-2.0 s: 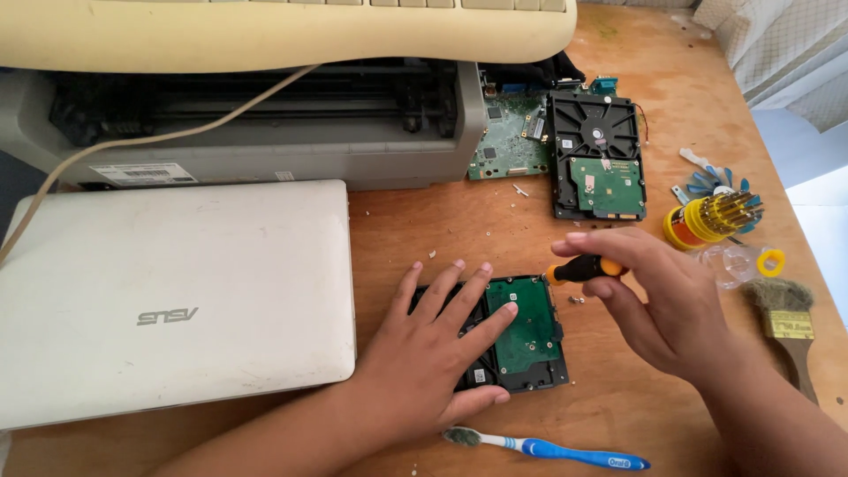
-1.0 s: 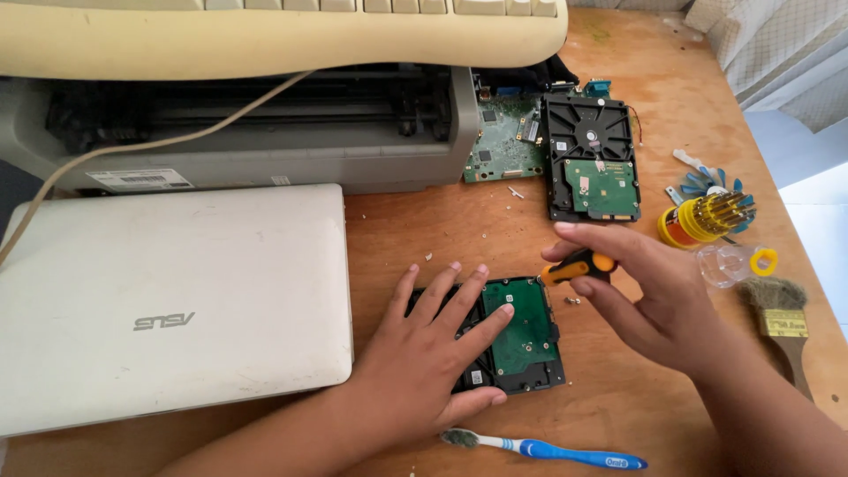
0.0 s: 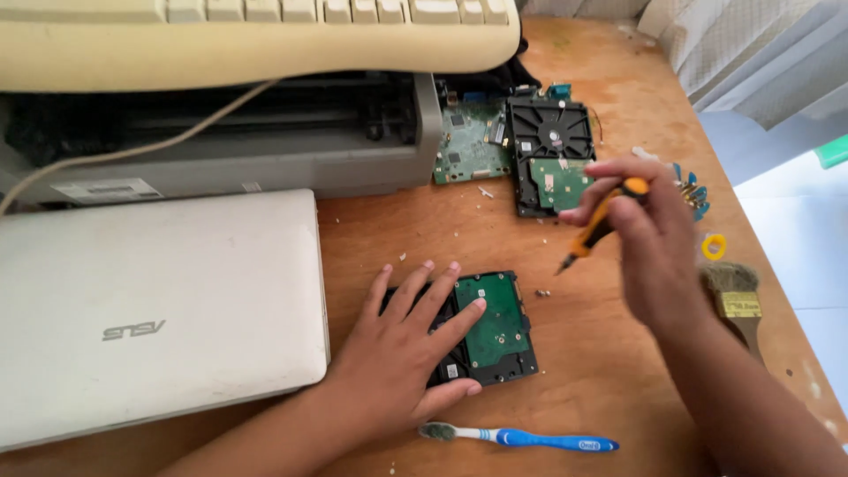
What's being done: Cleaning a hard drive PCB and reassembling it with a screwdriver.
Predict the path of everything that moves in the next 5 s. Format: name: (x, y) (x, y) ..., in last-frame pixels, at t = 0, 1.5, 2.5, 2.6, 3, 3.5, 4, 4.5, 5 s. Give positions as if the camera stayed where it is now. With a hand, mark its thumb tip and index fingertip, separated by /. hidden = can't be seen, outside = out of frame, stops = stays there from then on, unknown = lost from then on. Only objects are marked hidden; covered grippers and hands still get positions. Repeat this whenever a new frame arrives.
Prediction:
orange and black screwdriver: (599, 223) (524, 361) (523, 343) (519, 310) (486, 280) (483, 288) (491, 285) (501, 261) (480, 260)
left hand: (479, 387)/(480, 306) (469, 345)/(473, 345) (464, 346)/(460, 341) (447, 326)/(455, 297) (472, 355)/(452, 283) (487, 385)/(467, 300) (484, 379)/(465, 304) stops
right hand: (615, 198)/(595, 173) (482, 350)/(486, 339) (480, 346)/(480, 341) (485, 311)/(479, 313) (477, 289)/(465, 278) (470, 291)/(476, 287) (470, 287)/(476, 282) (489, 271)/(494, 236) (471, 269)/(471, 236)

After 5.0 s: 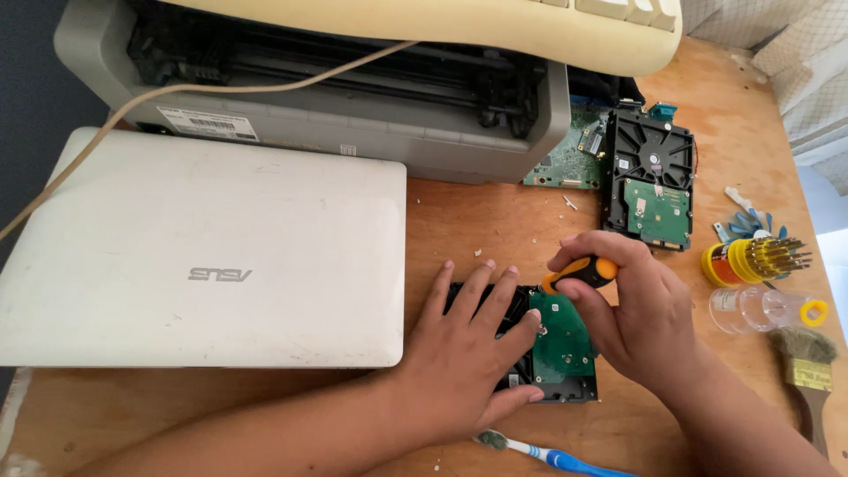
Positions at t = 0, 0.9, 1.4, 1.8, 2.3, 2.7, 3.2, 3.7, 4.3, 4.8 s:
right hand: (566, 283)/(572, 248) (570, 283)/(577, 248) (563, 287)/(574, 249) (570, 285)/(580, 253) (568, 286)/(579, 254) (574, 285)/(583, 252) (573, 286)/(583, 254) (572, 286)/(582, 255) (592, 300)/(585, 252) (604, 306)/(579, 248)

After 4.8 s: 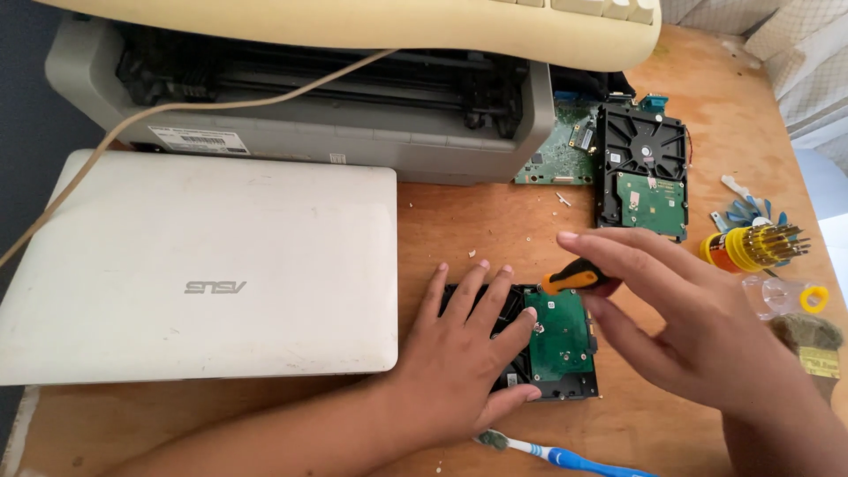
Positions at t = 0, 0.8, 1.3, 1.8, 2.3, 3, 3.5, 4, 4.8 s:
orange and black screwdriver: (574, 277) (570, 284) (574, 280) (573, 279) (579, 274) (577, 282) (590, 296) (590, 286) (586, 285)
right hand: (594, 300)/(565, 243) (566, 307)/(561, 254) (568, 298)/(568, 251) (566, 298)/(564, 252) (569, 289)/(575, 257) (568, 294)/(575, 259) (618, 314)/(588, 289) (580, 281)/(593, 270) (596, 276)/(600, 275)

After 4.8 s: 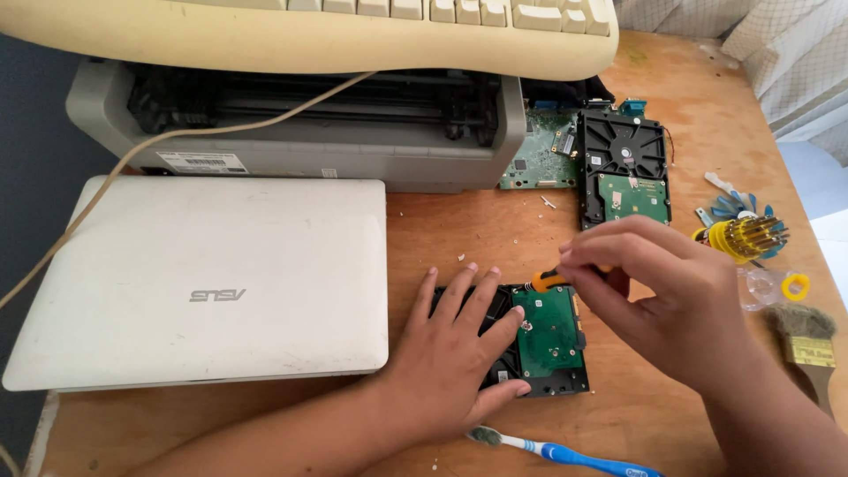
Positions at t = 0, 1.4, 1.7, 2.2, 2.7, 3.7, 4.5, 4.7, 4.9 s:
orange and black screwdriver: (559, 277) (554, 272) (560, 276) (563, 288) (560, 277) (546, 301) (553, 268) (553, 263) (554, 292)
right hand: (568, 268)/(571, 266) (580, 287)/(543, 215) (548, 279)/(563, 260) (573, 305)/(536, 289) (574, 282)/(533, 263) (510, 305)/(524, 291) (528, 279)/(544, 261) (532, 274)/(531, 246) (549, 311)/(524, 288)

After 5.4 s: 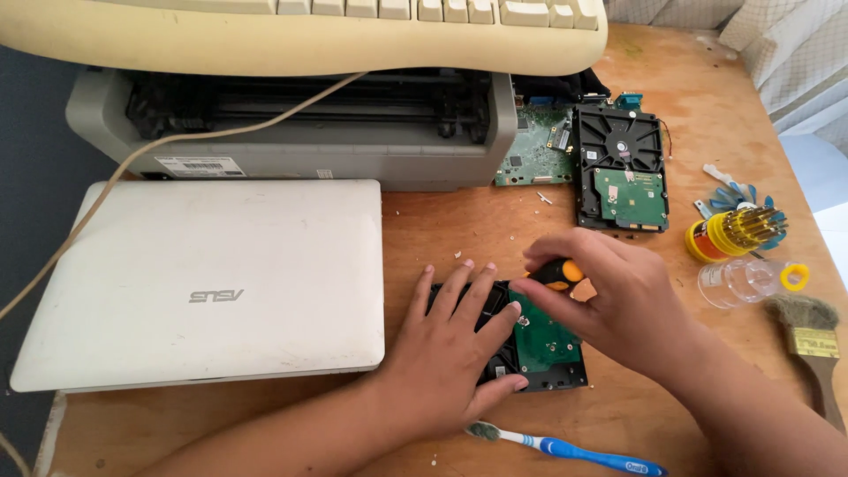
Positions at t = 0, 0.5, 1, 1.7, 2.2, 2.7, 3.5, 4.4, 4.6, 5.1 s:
orange and black screwdriver: (553, 274) (556, 274) (557, 254) (629, 307) (622, 304) (553, 324) (559, 305) (574, 311) (574, 313) (566, 321)
right hand: (518, 289)/(534, 257) (526, 290)/(538, 273) (524, 253)/(549, 252) (605, 315)/(604, 308) (600, 310)/(599, 308) (532, 332)/(533, 330) (537, 327)/(538, 309) (564, 316)/(560, 296) (563, 321)/(560, 299) (573, 342)/(553, 284)

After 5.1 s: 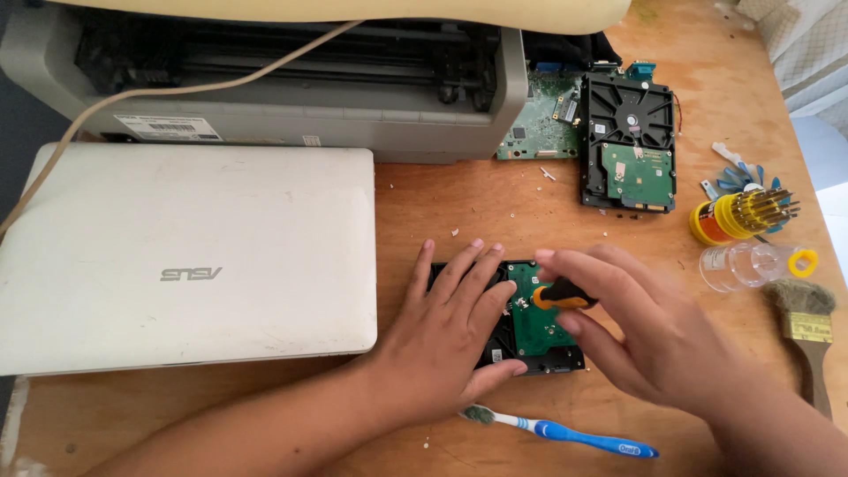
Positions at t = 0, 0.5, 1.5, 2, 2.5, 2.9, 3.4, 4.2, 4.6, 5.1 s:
orange and black screwdriver: (563, 295) (573, 308) (580, 305) stops
left hand: (526, 367)/(508, 286) (575, 333)/(594, 230) (580, 320)/(599, 222) (586, 321)/(602, 223) (581, 319)/(598, 224) stops
right hand: (569, 317)/(552, 258) (556, 326)/(561, 274) (568, 327)/(567, 279) (571, 325)/(577, 284) stops

